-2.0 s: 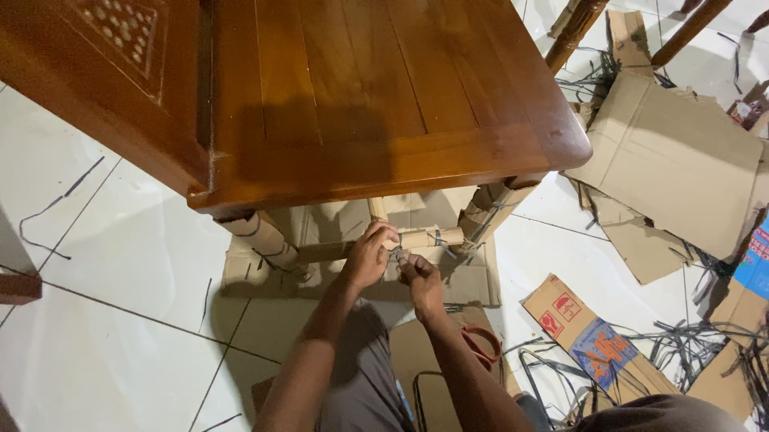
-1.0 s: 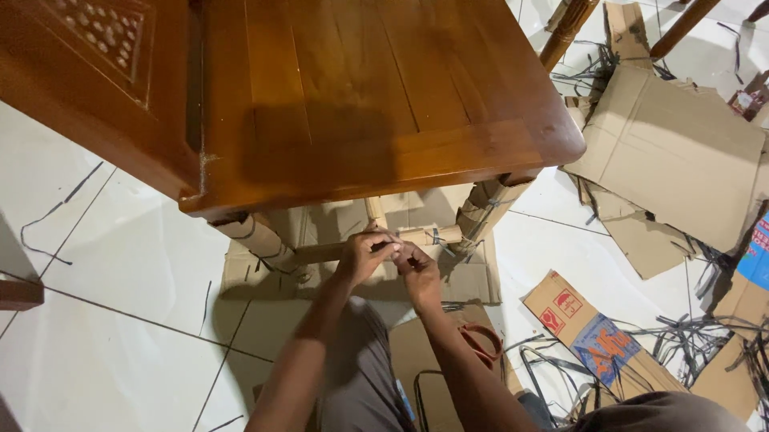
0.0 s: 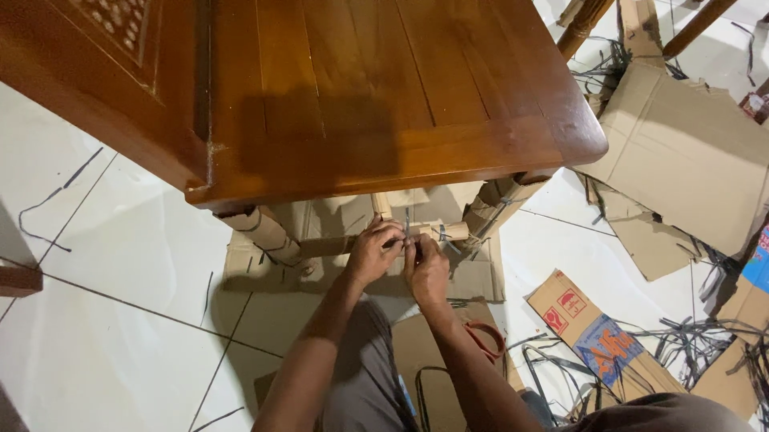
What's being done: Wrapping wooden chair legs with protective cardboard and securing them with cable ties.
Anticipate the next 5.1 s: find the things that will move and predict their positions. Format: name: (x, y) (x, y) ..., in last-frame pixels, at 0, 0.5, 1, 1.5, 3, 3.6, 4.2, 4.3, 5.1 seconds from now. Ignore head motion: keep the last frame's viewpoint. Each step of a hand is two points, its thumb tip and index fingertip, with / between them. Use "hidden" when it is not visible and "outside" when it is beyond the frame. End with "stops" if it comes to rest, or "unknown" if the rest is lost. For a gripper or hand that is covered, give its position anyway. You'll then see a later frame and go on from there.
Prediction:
black plastic tie strip: (406, 236) (405, 241) (405, 237) (402, 242) (402, 252) stops
right hand: (410, 243)/(412, 249) (417, 243)/(415, 244) (409, 246)/(410, 245) (405, 247)/(402, 251) (403, 269)/(400, 276) (408, 252)/(403, 252) (415, 252)/(406, 257) (417, 251)/(408, 257) (402, 261)/(397, 275)

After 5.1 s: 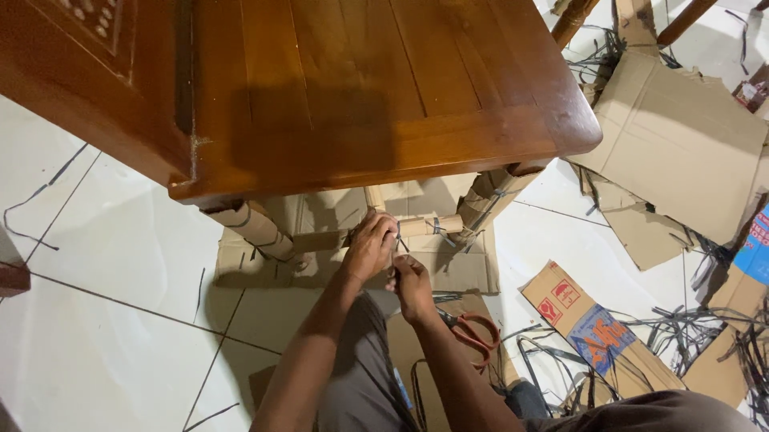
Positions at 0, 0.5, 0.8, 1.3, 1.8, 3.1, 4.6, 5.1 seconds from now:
black plastic tie strip: (400, 244) (399, 246) (401, 248) (406, 253) (445, 265) stops
black plastic tie strip: hidden hidden hidden hidden hidden (514, 343) (567, 254) (471, 292)
left hand: (393, 235)/(393, 233) (392, 230)/(392, 228) (390, 224)/(391, 224) (401, 232)/(392, 224) (406, 245)/(402, 223) (456, 309)/(460, 298) (478, 322)/(478, 334) (472, 306)/(480, 315)
right hand: (396, 254)/(391, 269) (402, 259)/(404, 277) (403, 265)/(401, 277) (401, 290)/(404, 291) (433, 309)/(436, 317) (505, 349)/(510, 355) (576, 245)/(580, 246) (472, 293)/(463, 294)

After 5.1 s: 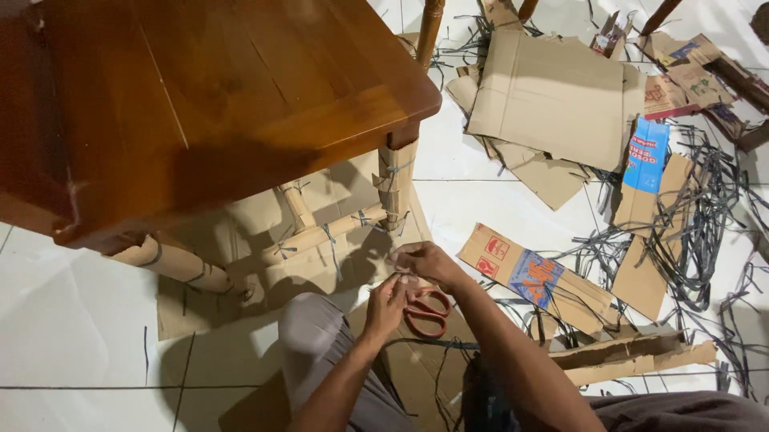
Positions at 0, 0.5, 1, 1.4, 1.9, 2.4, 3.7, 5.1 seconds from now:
black plastic tie strip: (398, 264) (410, 237) (417, 192) (435, 182) (409, 178) (416, 175) (412, 205) (398, 197)
left hand: (404, 277)/(414, 283) (410, 245)/(423, 257) (418, 206)/(392, 199) (418, 241)/(414, 225) (427, 236)/(395, 210) (434, 192)/(402, 176) (410, 196)/(408, 200) (391, 196)/(395, 201)
right hand: (396, 263)/(390, 267) (411, 229)/(406, 236) (431, 192)/(428, 196) (438, 180)/(428, 190) (415, 182)/(408, 185) (420, 179)/(412, 178) (419, 208)/(417, 212) (411, 203)/(411, 202)

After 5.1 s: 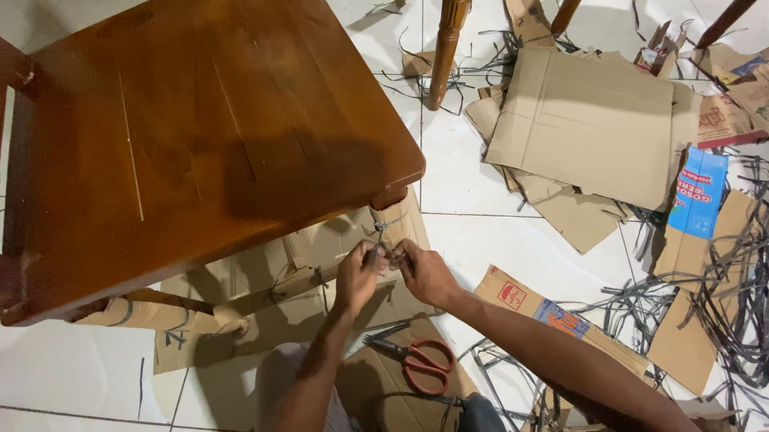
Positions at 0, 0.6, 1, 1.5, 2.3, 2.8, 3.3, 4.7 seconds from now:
left hand: (379, 252)/(385, 257) (384, 261)/(384, 262) (386, 261)/(390, 266) (388, 256)/(393, 260) (399, 269)/(393, 258) (377, 258)/(377, 256) stops

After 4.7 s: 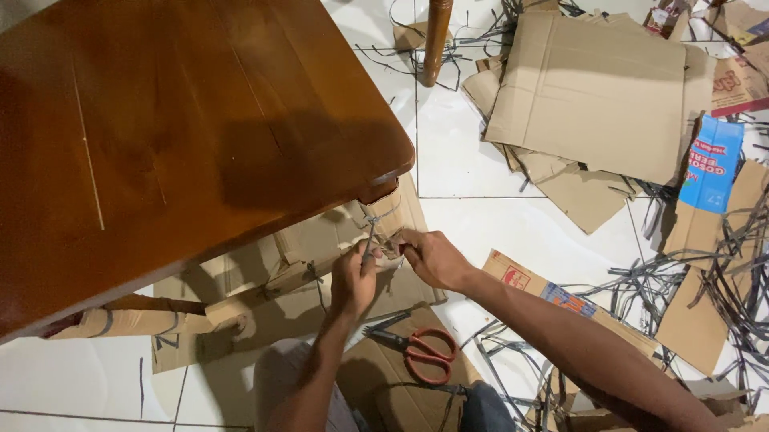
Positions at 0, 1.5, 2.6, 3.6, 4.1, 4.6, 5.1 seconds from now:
right hand: (404, 246)/(397, 251) (408, 248)/(396, 244) (385, 247)/(387, 251) stops

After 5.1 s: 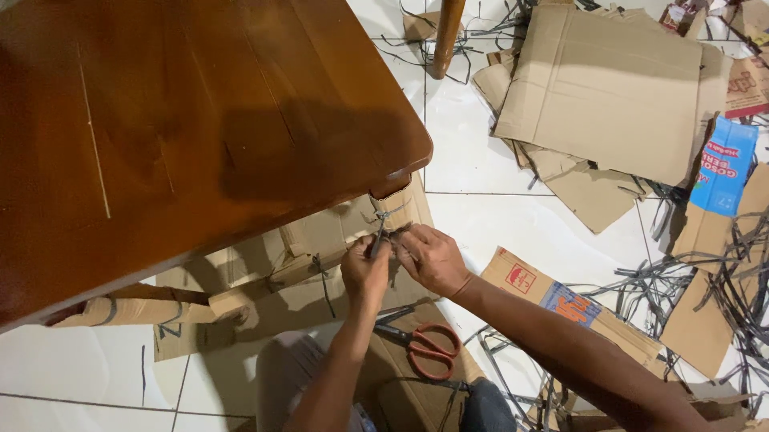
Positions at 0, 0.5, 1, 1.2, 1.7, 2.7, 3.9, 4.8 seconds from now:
left hand: (385, 242)/(387, 249) (385, 252)/(384, 243) (388, 243)/(386, 237) (384, 242)/(385, 237) (380, 242)/(381, 237) (379, 236)/(379, 235) (377, 233)/(375, 231) (397, 240)/(374, 231)
right hand: (398, 244)/(406, 251) (397, 243)/(396, 243) (396, 241)/(394, 240) (397, 241)/(396, 239) (398, 242)/(401, 242) (407, 253)/(414, 259) (397, 270)/(404, 272) (435, 281)/(439, 281)

